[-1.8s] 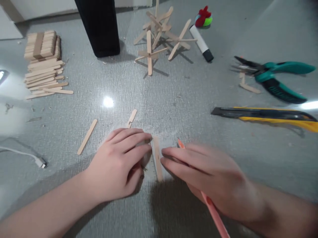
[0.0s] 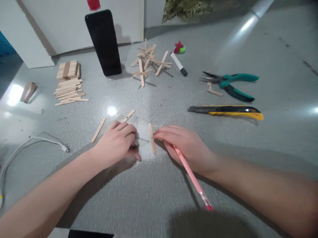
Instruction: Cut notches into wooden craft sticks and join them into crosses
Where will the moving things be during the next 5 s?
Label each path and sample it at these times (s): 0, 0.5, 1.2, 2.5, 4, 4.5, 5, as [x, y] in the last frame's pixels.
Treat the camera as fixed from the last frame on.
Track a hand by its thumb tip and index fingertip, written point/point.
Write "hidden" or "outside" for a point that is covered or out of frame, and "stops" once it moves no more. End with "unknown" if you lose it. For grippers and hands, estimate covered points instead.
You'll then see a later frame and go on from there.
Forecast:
pink pencil: [187, 168] [181, 163] [211, 142] [188, 131] hidden outside outside
clear plastic triangle ruler: [138, 142] [136, 152] [147, 144] [152, 143] [140, 146] stops
left hand: [143, 159]/[130, 144] [155, 219]/[144, 176] [151, 157]/[154, 149] [149, 153]/[153, 146] unknown
right hand: [163, 140]/[153, 142] [162, 140]/[152, 143] [171, 127]/[161, 132] [165, 122]/[160, 128] unknown

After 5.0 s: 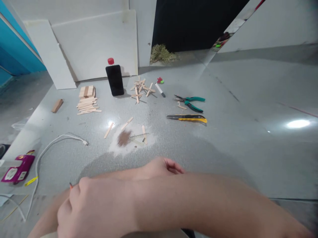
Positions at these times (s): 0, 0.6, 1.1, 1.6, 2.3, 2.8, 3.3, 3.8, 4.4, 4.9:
pink pencil: [71, 187] [122, 202] [162, 180] [174, 129] [163, 126] [165, 125] [159, 135] [158, 132] [158, 131] [159, 129]
clear plastic triangle ruler: [139, 139] [139, 139] [139, 139] [147, 135] [147, 137] [147, 138] [144, 136] stops
left hand: [181, 163]/[183, 164] [154, 143]/[150, 137] [140, 124]/[141, 123] [149, 145]/[147, 141] [144, 142]/[148, 138] [144, 144]/[148, 138] [142, 140]/[145, 138] [141, 138]/[145, 136] [141, 138]/[144, 137] [141, 135]/[145, 136]
right hand: [75, 222]/[88, 229] [126, 217]/[121, 217] [146, 171]/[143, 167] [152, 120]/[148, 124] [155, 124]/[150, 126] [154, 123]/[149, 125] [151, 128]/[144, 130] [149, 127]/[143, 129] stops

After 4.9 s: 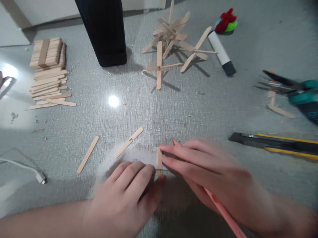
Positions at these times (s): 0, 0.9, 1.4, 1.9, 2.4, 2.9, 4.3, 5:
pink pencil: [215, 200] [228, 193] [229, 195] [228, 194] [228, 194] [228, 193] [226, 191] [230, 189]
right hand: [181, 165]/[163, 165] [184, 174]/[202, 190] [183, 172]/[200, 188] [181, 172]/[199, 187] [180, 172]/[198, 188] [178, 171]/[197, 187] [180, 171]/[198, 186] [183, 169]/[195, 183]

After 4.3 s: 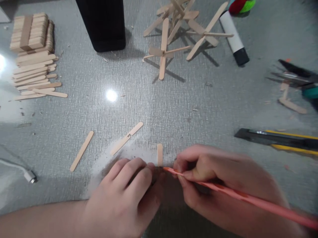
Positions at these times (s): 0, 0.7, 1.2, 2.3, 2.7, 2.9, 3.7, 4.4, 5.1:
pink pencil: [235, 194] [241, 192] [240, 192] [239, 195] [241, 198] [240, 202] [235, 206] [239, 203] [239, 203]
left hand: [157, 190]/[161, 180] [155, 189]/[159, 182] [154, 191]/[157, 188] [154, 190]/[159, 187] [153, 193]/[158, 187] [151, 191]/[157, 188] [149, 188]/[157, 183] stops
right hand: [181, 169]/[202, 187] [185, 168]/[200, 184] [188, 170]/[204, 187] [190, 170]/[194, 185] [192, 176]/[196, 192] [192, 178]/[203, 195] [187, 176]/[201, 197] [189, 176]/[206, 196] [189, 175]/[207, 197]

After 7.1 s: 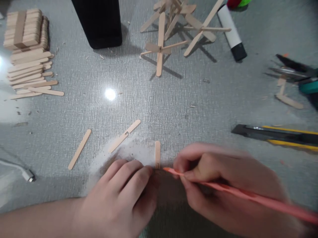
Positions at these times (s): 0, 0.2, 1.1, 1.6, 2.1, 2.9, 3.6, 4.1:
pink pencil: [236, 192] [241, 199] [195, 193] [195, 193] [229, 201] [224, 196] [224, 193] [224, 193]
clear plastic triangle ruler: hidden hidden [147, 163] [149, 154] stops
left hand: [149, 186]/[156, 181] [150, 192]/[156, 191] [158, 196]/[159, 200] [146, 181]/[155, 175] [147, 180]/[155, 173] [146, 182]/[154, 172] [146, 183]/[153, 174] [149, 180]/[155, 173]
right hand: [187, 170]/[199, 187] [195, 164]/[178, 168] [188, 163]/[154, 156] [181, 163]/[153, 156] [188, 166]/[163, 162] [176, 169]/[192, 187] [176, 167]/[193, 185] [177, 165]/[192, 181]

